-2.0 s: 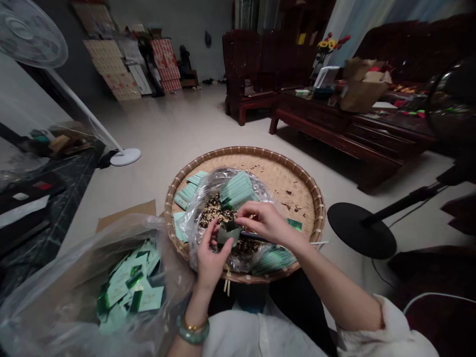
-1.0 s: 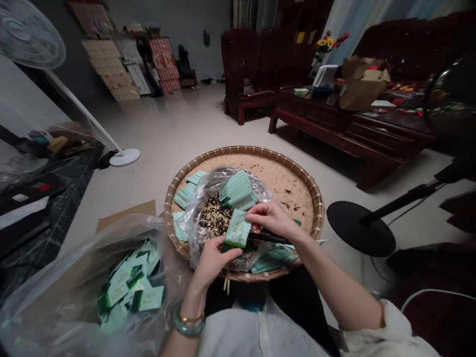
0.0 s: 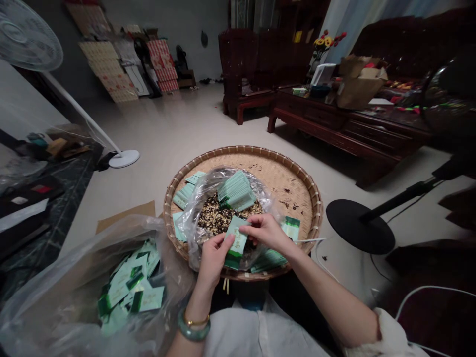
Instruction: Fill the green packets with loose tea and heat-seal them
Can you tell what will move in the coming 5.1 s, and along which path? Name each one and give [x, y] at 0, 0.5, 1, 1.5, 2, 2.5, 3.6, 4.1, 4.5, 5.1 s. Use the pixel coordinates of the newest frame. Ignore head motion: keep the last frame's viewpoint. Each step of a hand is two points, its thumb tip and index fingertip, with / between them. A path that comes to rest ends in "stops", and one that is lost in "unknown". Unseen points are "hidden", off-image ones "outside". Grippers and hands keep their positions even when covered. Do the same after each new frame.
green tea packet: [237, 237] [235, 240] [227, 236] [235, 237] [238, 242] [240, 233] [237, 231] [228, 223] [242, 230] [192, 229]
black handheld heat sealer: hidden hidden [261, 227] [254, 227] [248, 222] [253, 214] [255, 215] [258, 221] [253, 229] [253, 229]
left hand: [237, 236]/[238, 235] [244, 245]/[240, 242] [236, 239]/[234, 236] [246, 242]/[242, 241] [248, 245]/[245, 241] [234, 239]/[238, 242] [231, 237]/[233, 244] [221, 235]/[223, 241] [232, 239]/[233, 246] [197, 243]/[210, 244]
right hand: [237, 229]/[243, 234] [245, 218]/[244, 224] [259, 236]/[257, 219] [250, 228]/[249, 230] [245, 226]/[248, 228] [249, 215]/[251, 218] [251, 217]/[254, 221] [257, 225]/[257, 219] [261, 210]/[256, 211] [267, 193]/[254, 203]

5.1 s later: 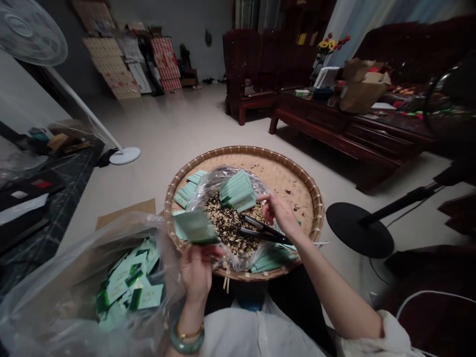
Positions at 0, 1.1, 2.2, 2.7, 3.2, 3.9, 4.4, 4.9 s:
green tea packet: hidden hidden [234, 204] [229, 202] [238, 209] [239, 235] [242, 238] [244, 251]
left hand: [200, 241]/[212, 242] [218, 234]/[218, 227] [222, 235]/[223, 228] [225, 233]/[225, 227] [227, 235]/[212, 216] [227, 239]/[229, 235] [236, 248]/[228, 224] [243, 258]/[245, 235]
right hand: [270, 193]/[256, 203] [252, 203]/[250, 196] [248, 207]/[244, 205] [238, 192]/[238, 193] [256, 197]/[255, 201] [251, 240]/[249, 235] [252, 236]/[248, 245] [251, 246]/[253, 256]

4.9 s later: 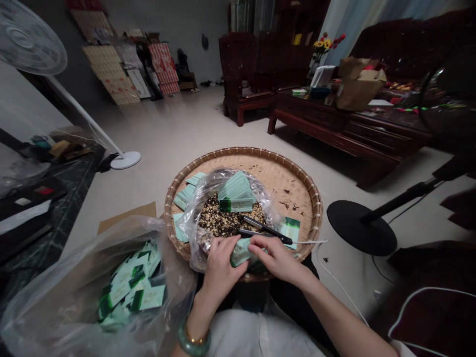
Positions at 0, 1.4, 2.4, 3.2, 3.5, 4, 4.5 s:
green tea packet: [242, 252] [234, 242] [230, 234] [239, 225] [243, 222] [242, 221] [241, 226]
left hand: [242, 258]/[243, 236] [235, 252]/[231, 234] [233, 243]/[226, 226] [241, 230]/[237, 215] [248, 226]/[240, 211] [248, 226]/[237, 212] [245, 229]/[238, 214]
right hand: [248, 247]/[251, 256] [264, 221]/[250, 219] [257, 209]/[247, 207] [254, 211]/[250, 214] [259, 210]/[254, 213] [262, 207]/[251, 210] [246, 217]/[241, 215]

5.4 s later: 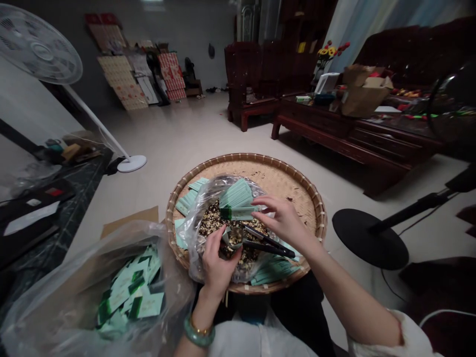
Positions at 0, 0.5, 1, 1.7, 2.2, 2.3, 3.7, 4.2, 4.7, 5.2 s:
green tea packet: [232, 239] [234, 240] [234, 238] [223, 239] [234, 245] [234, 245] [232, 246] [230, 250] [225, 241] [236, 250]
black handheld heat sealer: [268, 244] [268, 244] [268, 244] [255, 238] [257, 230] [256, 231] [255, 224] [250, 228] [262, 230] [265, 238]
left hand: [237, 244]/[227, 226] [233, 244]/[233, 239] [243, 260]/[239, 254] [235, 248]/[234, 244] [241, 258]/[239, 252] [243, 260]/[243, 254] [240, 266]/[239, 258] [240, 265]/[239, 258] [234, 257]/[231, 252] [242, 265]/[238, 261]
right hand: [255, 211]/[251, 208] [241, 238]/[238, 231] [245, 220]/[248, 226] [257, 253]/[253, 230] [259, 241]/[254, 223] [253, 243]/[248, 225] [250, 231]/[246, 225] [244, 235]/[242, 227] [256, 239]/[255, 222] [239, 221]/[239, 224]

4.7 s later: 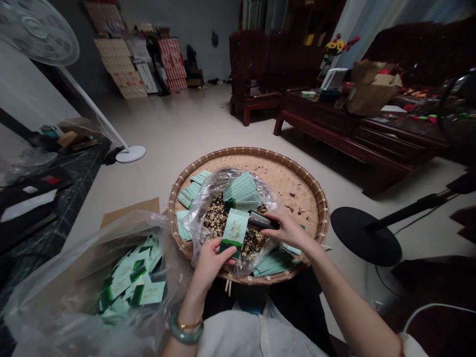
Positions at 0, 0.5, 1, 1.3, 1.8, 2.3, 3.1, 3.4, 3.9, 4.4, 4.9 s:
green tea packet: [234, 232] [242, 238] [243, 238] [243, 239] [234, 236] [238, 241] [142, 244] [139, 282] stops
green tea packet: hidden hidden hidden hidden hidden hidden hidden [243, 205] [245, 209] [236, 231] [233, 239]
black handheld heat sealer: [267, 223] [270, 231] [274, 240] [272, 235] [270, 227] [262, 225] [263, 232] stops
left hand: [239, 249]/[236, 244] [248, 256]/[243, 252] [246, 258]/[242, 254] [247, 258]/[242, 255] [238, 254]/[232, 249] [244, 257]/[240, 253] [180, 244]/[183, 238] [206, 239]/[198, 230] [233, 240]/[223, 220] [237, 240]/[238, 240] [230, 243]/[231, 239]
right hand: [261, 231]/[259, 215] [246, 213]/[246, 216] [255, 205]/[246, 214] [252, 214]/[250, 220] [264, 235]/[264, 220] [258, 232]/[256, 223] [260, 237]/[258, 220] [256, 211]/[253, 200] [262, 209]/[256, 208] [252, 223]/[246, 207] [251, 227]/[249, 230]

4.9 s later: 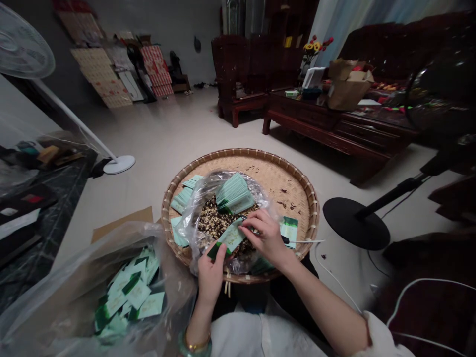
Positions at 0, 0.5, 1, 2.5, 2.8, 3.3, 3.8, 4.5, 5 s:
green tea packet: [228, 240] [231, 244] [235, 239] [215, 250] [212, 248] [221, 232] stops
left hand: [225, 244]/[226, 241] [218, 247]/[226, 240] [230, 251]/[229, 231] [221, 253]/[208, 237] [218, 252]/[205, 237] [220, 243]/[213, 227] [222, 241]/[217, 225] stops
right hand: [243, 226]/[242, 229] [239, 242]/[235, 249] [241, 235]/[251, 248] [211, 234]/[201, 221] [211, 228]/[205, 220] [229, 212]/[226, 204] [236, 221]/[226, 217] [232, 220]/[222, 221] [228, 216]/[222, 218]

